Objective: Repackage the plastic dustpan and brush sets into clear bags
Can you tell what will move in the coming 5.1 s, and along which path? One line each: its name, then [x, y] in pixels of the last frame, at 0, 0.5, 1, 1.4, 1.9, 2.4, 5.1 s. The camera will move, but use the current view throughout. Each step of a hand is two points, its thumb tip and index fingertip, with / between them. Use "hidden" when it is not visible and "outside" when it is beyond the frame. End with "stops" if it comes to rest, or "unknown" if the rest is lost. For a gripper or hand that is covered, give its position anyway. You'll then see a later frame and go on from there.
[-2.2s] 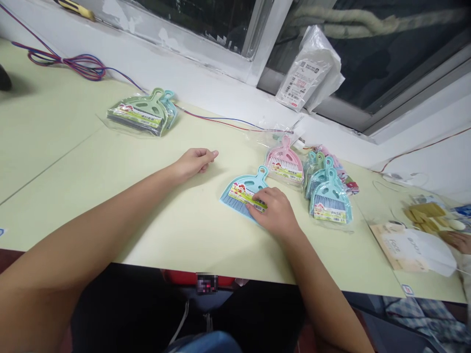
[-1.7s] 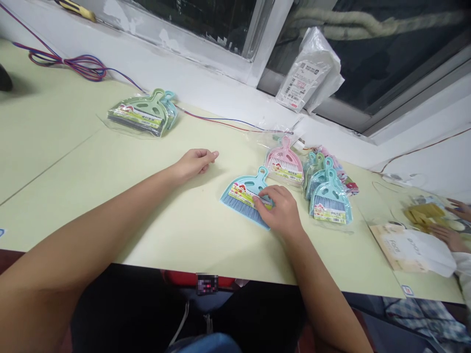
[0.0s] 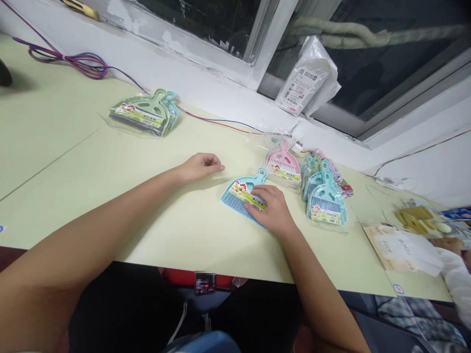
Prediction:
light blue dustpan and brush set: [247, 197] [247, 197] [247, 197] [247, 197] [247, 197] [247, 198] [197, 153]
printed paper label card: [248, 196] [248, 197] [250, 200] [250, 200] [250, 200] [248, 199] [204, 151]
clear plastic bag: [270, 142] [270, 142] [270, 147] [248, 149] [226, 150] [212, 144] [226, 157]
left hand: [229, 170]/[220, 172] [228, 169]/[219, 171] [217, 157]/[214, 160] [207, 137]/[205, 143] [203, 147]/[202, 142] [192, 138]/[185, 129] [224, 153]/[229, 158]
right hand: [247, 205]/[251, 195] [249, 203]/[252, 193] [280, 153]/[286, 154] [265, 160]/[271, 157] [267, 173]/[268, 176] [259, 185]/[260, 188] [228, 159]/[237, 161]

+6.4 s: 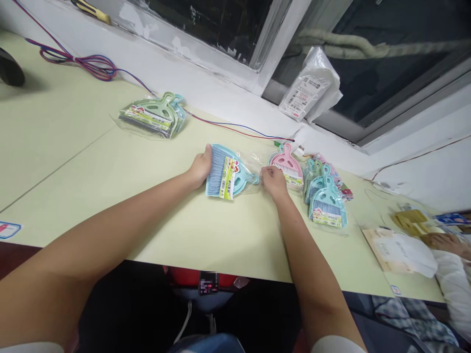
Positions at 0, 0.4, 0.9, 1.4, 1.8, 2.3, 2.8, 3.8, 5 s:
light blue dustpan and brush set: [227, 174] [227, 175] [227, 174] [227, 173] [228, 173] [225, 171] [224, 165] stops
printed paper label card: [229, 178] [228, 182] [230, 180] [223, 170] [223, 173] [222, 167] [219, 161] stops
right hand: [262, 169]/[261, 171] [247, 185]/[253, 174] [235, 198]/[231, 196] [232, 188]/[222, 186] [270, 172]/[272, 165] [260, 174]/[261, 173] [255, 180]/[258, 184] [239, 178]/[239, 183] [264, 172]/[264, 172]

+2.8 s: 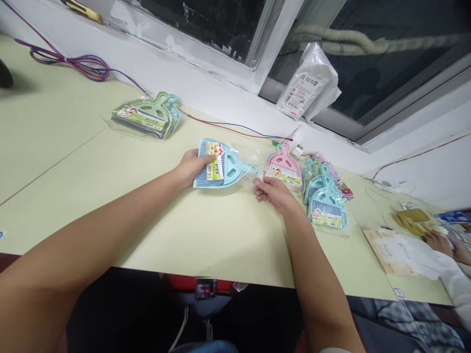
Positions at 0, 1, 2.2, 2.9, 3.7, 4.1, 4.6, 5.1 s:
light blue dustpan and brush set: [220, 166] [222, 163] [222, 166] [223, 171] [225, 169] [232, 162] [236, 158] [233, 163]
printed paper label card: [215, 162] [215, 161] [214, 161] [219, 170] [222, 169] [229, 160] [233, 156] [229, 162]
left hand: [218, 158]/[215, 155] [216, 155]/[215, 152] [216, 157]/[216, 157] [221, 157]/[221, 161] [211, 155]/[215, 156] [215, 160]/[224, 161] [218, 167]/[223, 160] [214, 174]/[228, 159]
right hand: [252, 181]/[256, 185] [235, 179]/[236, 184] [262, 173]/[261, 173] [258, 177]/[257, 180] [260, 180]/[260, 180] [266, 174]/[268, 175] stops

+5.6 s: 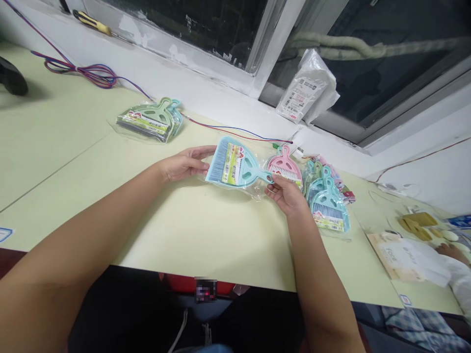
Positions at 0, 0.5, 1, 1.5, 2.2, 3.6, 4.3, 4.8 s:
light blue dustpan and brush set: [235, 165] [237, 166] [234, 173] [234, 178] [233, 187] [229, 200] stops
printed paper label card: [233, 164] [234, 166] [230, 173] [230, 179] [229, 188] [226, 201] stops
clear plastic bag: [233, 170] [231, 169] [226, 173] [225, 180] [224, 189] [223, 205] [224, 205] [226, 202]
left hand: [210, 169]/[223, 150] [201, 167]/[213, 150] [203, 176]/[210, 166] [198, 148]/[193, 142] [201, 174]/[205, 169] [195, 189]/[195, 185] [197, 190]/[195, 188] [217, 179]/[206, 176]
right hand: [270, 176]/[272, 176] [273, 176]/[273, 176] [266, 178]/[269, 179] [265, 179]/[267, 179] [263, 180]/[266, 181] [253, 184]/[252, 190] [258, 184]/[255, 187] [259, 183]/[257, 185]

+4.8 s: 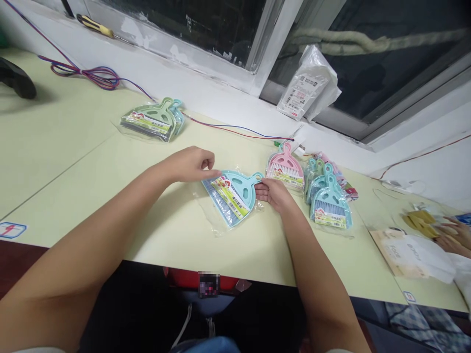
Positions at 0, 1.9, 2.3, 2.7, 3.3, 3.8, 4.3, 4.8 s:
light blue dustpan and brush set: [233, 195] [146, 126] [141, 129] [144, 131] [144, 123] stops
printed paper label card: [230, 197] [146, 129] [141, 133] [143, 138] [144, 130] stops
clear plastic bag: [227, 200] [141, 133] [138, 135] [141, 137] [142, 127] stops
printed paper label card: [330, 220] [330, 220] [330, 220] [330, 220] [330, 220] [330, 220] [330, 220] [312, 223]
left hand: [219, 177]/[208, 174] [245, 219]/[252, 207] unknown
right hand: [260, 180]/[258, 182] [168, 101]/[166, 103] [154, 95]/[156, 103] [163, 98]/[167, 103] [261, 177]/[260, 179] [270, 180]/[268, 183] [281, 178]/[279, 180] [326, 186]/[332, 187]

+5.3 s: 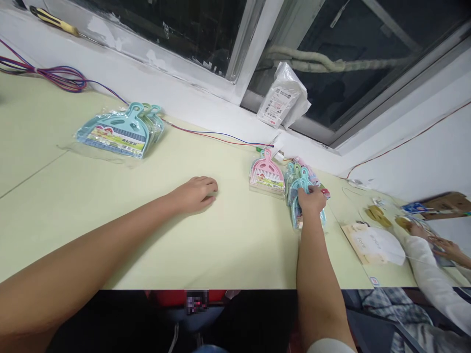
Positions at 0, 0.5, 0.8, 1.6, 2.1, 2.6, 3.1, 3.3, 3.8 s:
light blue dustpan and brush set: [308, 203] [253, 216] [242, 216] [243, 204] [250, 195] [246, 196] [237, 188] [234, 186] [228, 178]
printed paper label card: [276, 230] [253, 237] [234, 235] [229, 214] [209, 174] [195, 167] [189, 164] stops
clear plastic bag: [308, 209] [252, 223] [239, 222] [240, 208] [247, 199] [243, 200] [233, 193] [231, 190] [228, 182]
left hand: [214, 197]/[216, 195] [235, 210]/[234, 200] [229, 204]/[231, 196] [221, 215]/[228, 210] [199, 172]/[204, 172] [194, 176]/[197, 173] [215, 183]/[209, 185] [218, 182]/[208, 179] [215, 174]/[201, 169]
right hand: [301, 189]/[308, 187] [255, 186]/[261, 191] [248, 187]/[255, 192] [262, 176]/[264, 188] [274, 177]/[275, 186] [273, 174]/[273, 186] [269, 174]/[267, 186] [267, 174]/[265, 186] [245, 191]/[246, 192]

